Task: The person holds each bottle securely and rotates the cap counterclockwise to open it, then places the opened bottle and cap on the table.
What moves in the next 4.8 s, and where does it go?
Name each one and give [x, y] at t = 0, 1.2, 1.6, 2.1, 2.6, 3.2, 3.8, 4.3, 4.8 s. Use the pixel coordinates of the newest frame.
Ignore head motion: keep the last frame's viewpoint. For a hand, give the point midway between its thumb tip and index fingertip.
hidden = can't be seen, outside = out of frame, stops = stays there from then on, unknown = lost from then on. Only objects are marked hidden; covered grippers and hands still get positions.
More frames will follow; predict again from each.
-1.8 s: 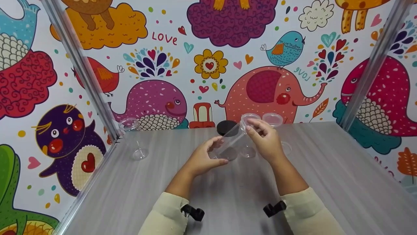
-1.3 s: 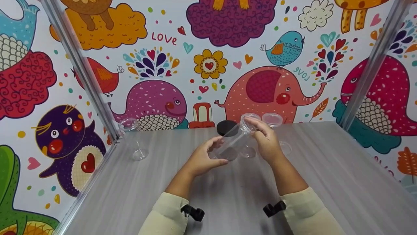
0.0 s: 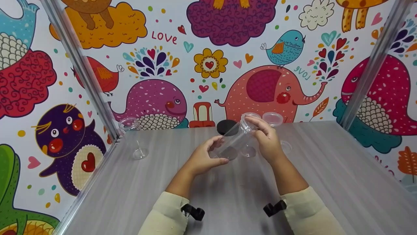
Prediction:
clear plastic bottle: [233, 140] [233, 139] [233, 139] [233, 140] [233, 140] [233, 140] [221, 134] [196, 128] [168, 132]
clear plastic cap: [251, 122] [251, 122] [251, 122] [251, 122] [250, 122] [251, 122] [260, 121] [268, 125] [288, 124]
left hand: [225, 152] [226, 152] [226, 151] [226, 152] [226, 151] [226, 152] [217, 146] [194, 140] [170, 145]
right hand: [249, 128] [248, 127] [249, 123] [245, 127] [246, 128] [245, 127] [254, 122] [267, 125] [291, 124]

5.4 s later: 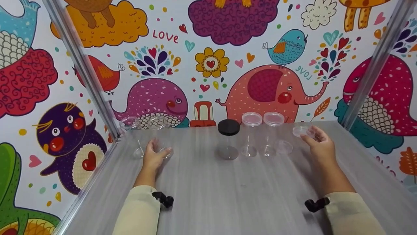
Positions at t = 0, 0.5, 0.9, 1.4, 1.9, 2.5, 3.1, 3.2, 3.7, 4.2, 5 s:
clear plastic cap: [302, 131] [302, 142] [303, 147] stops
wide clear plastic bottle: [228, 144] [228, 144] [228, 144] [228, 144] [228, 144] [228, 144] [228, 144] [228, 144] [228, 144] [228, 144] [224, 133]
black screw cap: [229, 127] [229, 127] [229, 127] [229, 127] [229, 127] [229, 127] [229, 127] [229, 127] [228, 127] [228, 127] [232, 118]
left hand: [161, 147] [158, 146] [157, 146] [154, 146] [154, 147] [170, 155] [204, 152] [209, 152] [225, 149] [225, 148] [222, 140]
right hand: [307, 131] [306, 143] [307, 148] [307, 150] [307, 147] [304, 129] [288, 120] [283, 120] [265, 122] [260, 124] [259, 124]

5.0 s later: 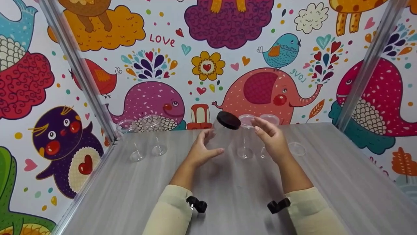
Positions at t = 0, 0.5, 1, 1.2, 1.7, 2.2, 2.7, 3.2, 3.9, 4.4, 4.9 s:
wide clear plastic bottle: [220, 135] [231, 136] [234, 140] stops
black screw cap: [229, 120] [244, 123] [250, 128] stops
left hand: [218, 142] [228, 145] [231, 147] stops

